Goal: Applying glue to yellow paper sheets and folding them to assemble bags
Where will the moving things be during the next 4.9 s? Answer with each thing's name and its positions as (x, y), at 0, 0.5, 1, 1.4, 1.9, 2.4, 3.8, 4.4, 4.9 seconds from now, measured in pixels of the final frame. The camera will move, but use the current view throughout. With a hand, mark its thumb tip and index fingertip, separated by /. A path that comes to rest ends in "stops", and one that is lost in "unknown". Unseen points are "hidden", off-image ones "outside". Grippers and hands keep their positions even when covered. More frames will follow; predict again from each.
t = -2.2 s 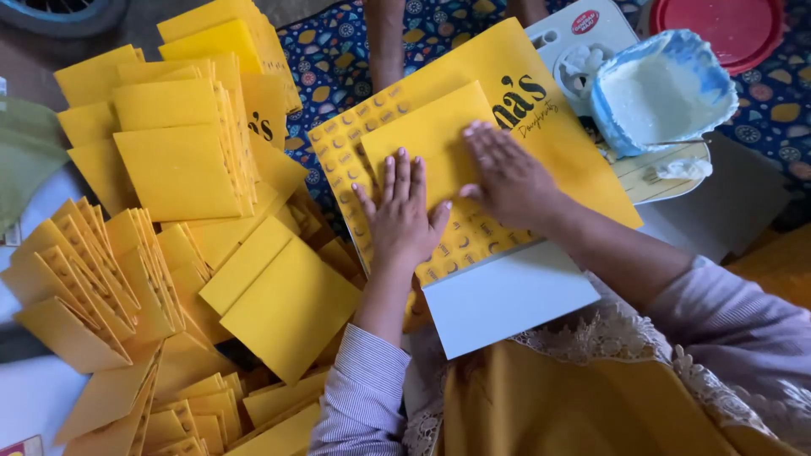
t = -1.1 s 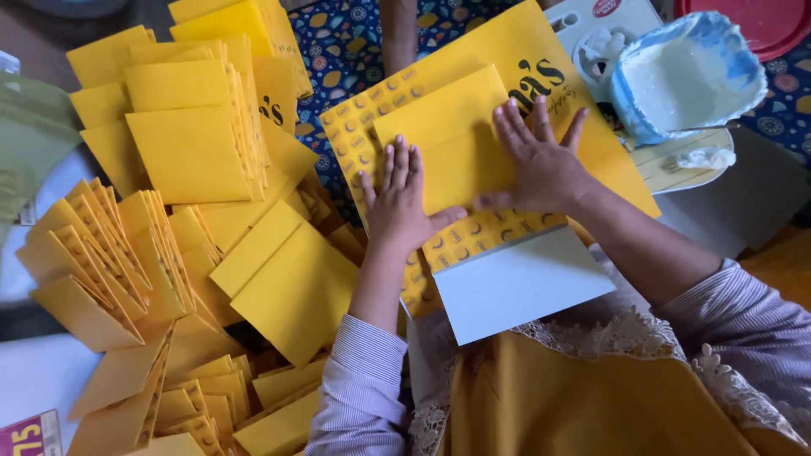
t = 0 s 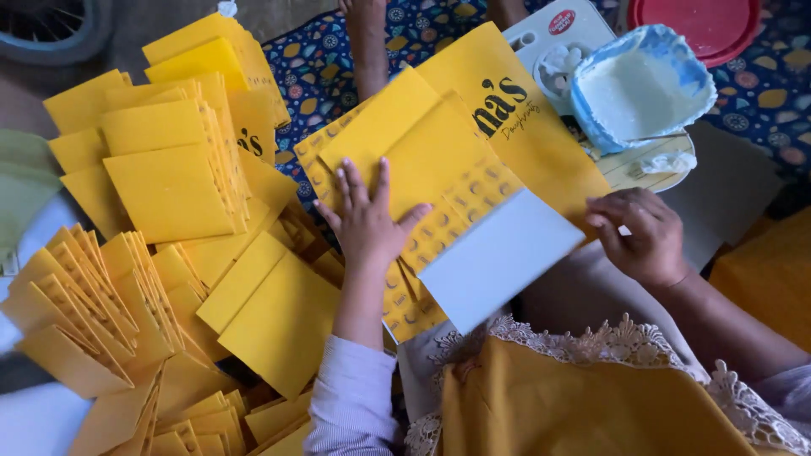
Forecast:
yellow folded paper bag: (444, 196) (419, 175) (419, 171) (416, 166) (415, 166) (416, 165) (411, 164) stops
thin glue applicator stick: (654, 137) (654, 137) (648, 125) (644, 105) (637, 107) (638, 111) (522, 168) (549, 201) (487, 266)
left hand: (428, 203)/(382, 161) (407, 197)/(431, 159) (474, 215)/(424, 155) (467, 212)/(419, 151) (467, 210)/(420, 151) (467, 209)/(419, 149) (468, 211)/(417, 147) (466, 207)/(417, 147) (442, 187)/(417, 147)
right hand: (593, 214)/(596, 204) (719, 168)/(751, 153) (658, 116)/(666, 111) (707, 77)/(719, 97) (675, 87)/(679, 95) (703, 82)/(707, 98) (548, 158)/(546, 160) (577, 191)/(570, 194) (512, 264)/(503, 268)

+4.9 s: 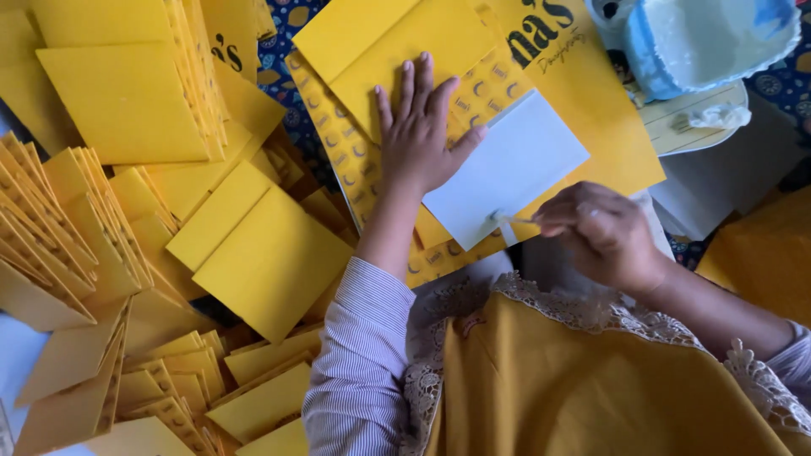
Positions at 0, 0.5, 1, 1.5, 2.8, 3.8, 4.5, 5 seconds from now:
thin glue applicator stick: (520, 220) (491, 238) (428, 190) (456, 226) (739, 44) (447, 211) (441, 194) (468, 238)
left hand: (480, 126)/(452, 74) (444, 97)/(449, 67) (452, 117)/(445, 67) (443, 143)/(442, 67) (449, 148)/(445, 74) (446, 144)/(440, 67) (455, 153)/(439, 68) (456, 153)/(438, 67)
right hand: (557, 221)/(550, 223) (529, 229)/(517, 238) (446, 193)/(444, 189) (484, 232)/(479, 232) outside (472, 208)/(465, 207) (470, 204)/(467, 202) (495, 222)/(485, 225)

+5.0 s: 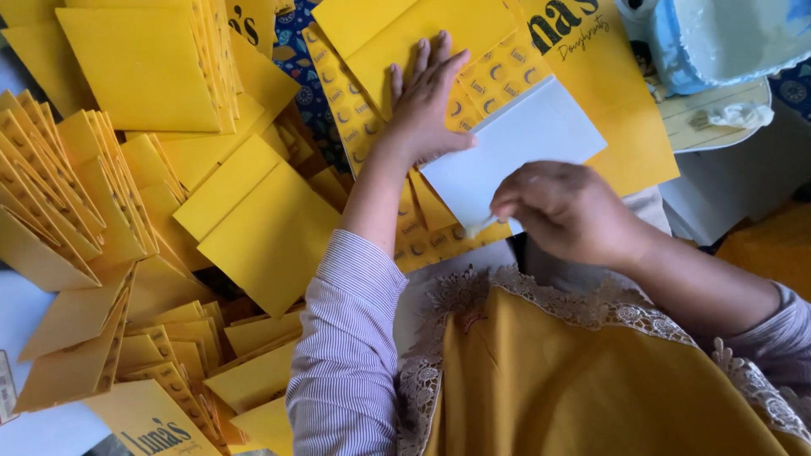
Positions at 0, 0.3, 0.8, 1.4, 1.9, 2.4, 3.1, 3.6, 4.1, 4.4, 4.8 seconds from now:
yellow folded paper bag: (456, 82) (457, 81) (457, 80) (458, 79) (462, 77) (464, 75) (463, 75) (468, 72) (462, 75) (465, 79) (453, 60)
thin glue applicator stick: (484, 223) (462, 167) (492, 212) (535, 194) (601, 159) (619, 105) (606, 88) (777, 53) (775, 75) (764, 71) (764, 71)
left hand: (475, 138)/(463, 47) (473, 138)/(462, 49) (475, 137)/(463, 45) (475, 136)/(465, 48) (474, 137)/(465, 46) (475, 138)/(467, 49) (475, 140)/(467, 49) (472, 139)/(470, 49) (452, 102)/(461, 54) (458, 104)/(459, 54) (438, 16)/(453, 22)
right hand: (513, 209)/(504, 211) (490, 166)/(486, 164) (525, 207)/(522, 208) (571, 191)/(567, 193) (661, 152)/(652, 164) (654, 101)/(659, 98) (644, 89)/(638, 86) outside (749, 101)/(802, 50) (557, 235)/(556, 203) (510, 205)/(494, 130)

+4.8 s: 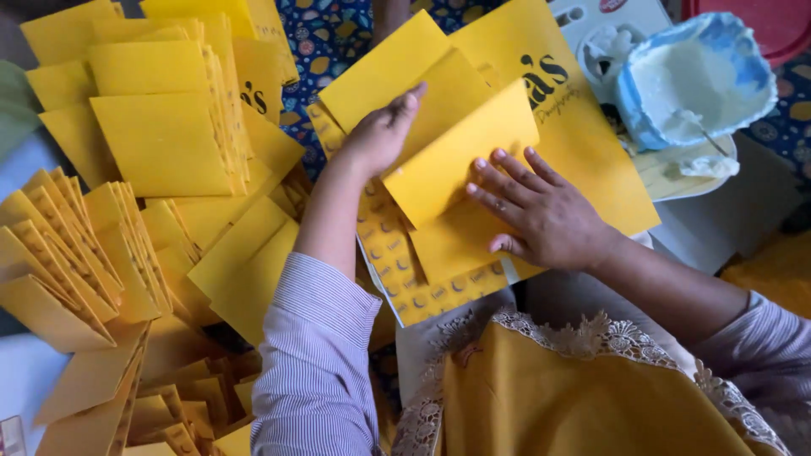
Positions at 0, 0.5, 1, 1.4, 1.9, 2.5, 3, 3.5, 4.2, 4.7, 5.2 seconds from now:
yellow folded paper bag: (428, 127) (424, 121) (421, 122) (437, 144) (429, 140) (438, 136) (449, 142) (439, 146) (441, 139) (443, 145) (452, 141)
left hand: (412, 92)/(429, 91) (439, 143)/(410, 87) (430, 191)/(404, 84) (439, 226)/(438, 117) (459, 240)/(452, 191) (492, 247)/(443, 197) (502, 250)/(465, 194) (410, 210)/(364, 188) (416, 220)/(369, 202) (414, 219)/(371, 210) (416, 218)/(379, 209)
right hand: (488, 253)/(468, 185) (458, 220)/(440, 156) (447, 206)/(432, 149) (453, 225)/(442, 168) (455, 218)/(438, 168) (457, 225)/(441, 175) (515, 185)/(508, 156) (504, 143)/(516, 120) (523, 185)/(551, 139) (511, 183)/(525, 156) (510, 176)/(525, 154)

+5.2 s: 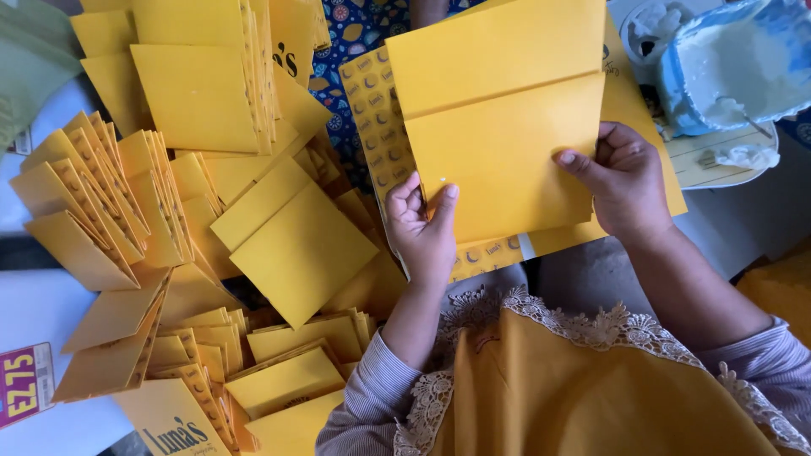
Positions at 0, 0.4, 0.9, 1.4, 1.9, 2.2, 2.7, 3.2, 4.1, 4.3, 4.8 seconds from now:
yellow folded paper bag: (501, 117) (488, 114) (482, 103) (487, 111) (476, 123) (485, 119) (493, 120) (484, 118) (478, 115) (476, 117) (474, 107)
crumpled white wiping rag: (748, 157) (748, 157) (748, 157) (748, 157) (748, 157) (748, 157) (739, 170) hidden hidden (556, 147) (466, 138)
left hand: (455, 192)/(418, 178) (454, 186)/(416, 172) (447, 160)/(412, 149) (455, 203)/(449, 167) (535, 247)/(481, 167) (541, 241)/(507, 162) (540, 234)/(512, 161) (537, 233)/(504, 165) (541, 226)/(501, 166) (539, 226)/(501, 168) (538, 226)/(495, 168)
right hand: (555, 158)/(572, 138) (557, 154)/(576, 125) (495, 171)/(500, 128) (489, 186)/(492, 131) (498, 185)/(492, 136) (571, 192)/(565, 169) (750, 175)/(743, 167) (551, 113)/(550, 111) (571, 150)/(568, 146) (566, 142)/(567, 137) (476, 136)/(469, 135)

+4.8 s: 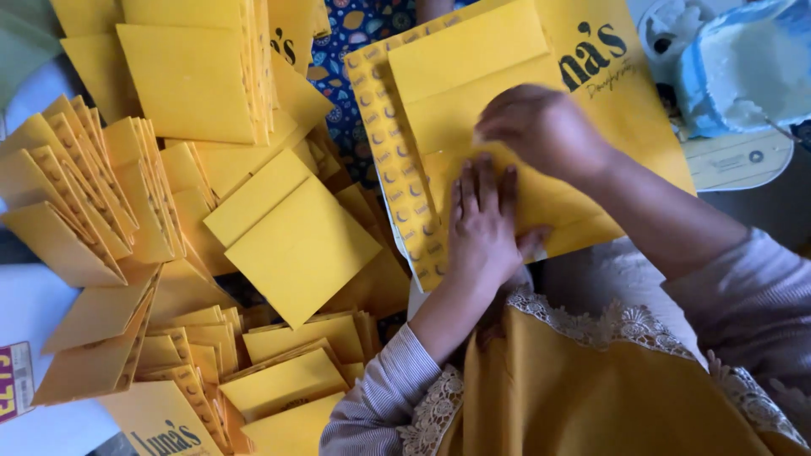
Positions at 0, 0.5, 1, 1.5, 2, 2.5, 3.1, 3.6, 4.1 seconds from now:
yellow folded paper bag: (488, 104) (491, 107) (501, 109) (515, 118) (513, 124) (502, 120) (498, 115) (494, 112) (489, 118)
crumpled white wiping rag: (480, 136) (413, 145) (432, 169) (763, 167) (781, 164) (792, 161) stops
left hand: (550, 227)/(508, 168) (552, 229)/(514, 176) (535, 229)/(531, 183) (568, 231)/(518, 169) (515, 185)/(514, 174) (514, 182)/(477, 128) (495, 196)/(472, 130) (508, 188)/(472, 124) (509, 183)/(466, 129)
right hand: (491, 134)/(484, 133) (415, 151)/(413, 142) (439, 172)/(435, 161) (786, 180)/(775, 160) (756, 202)/outside (805, 165)/(807, 175) (476, 215)/(481, 128) (490, 197)/(513, 114) (554, 152)/(591, 79)

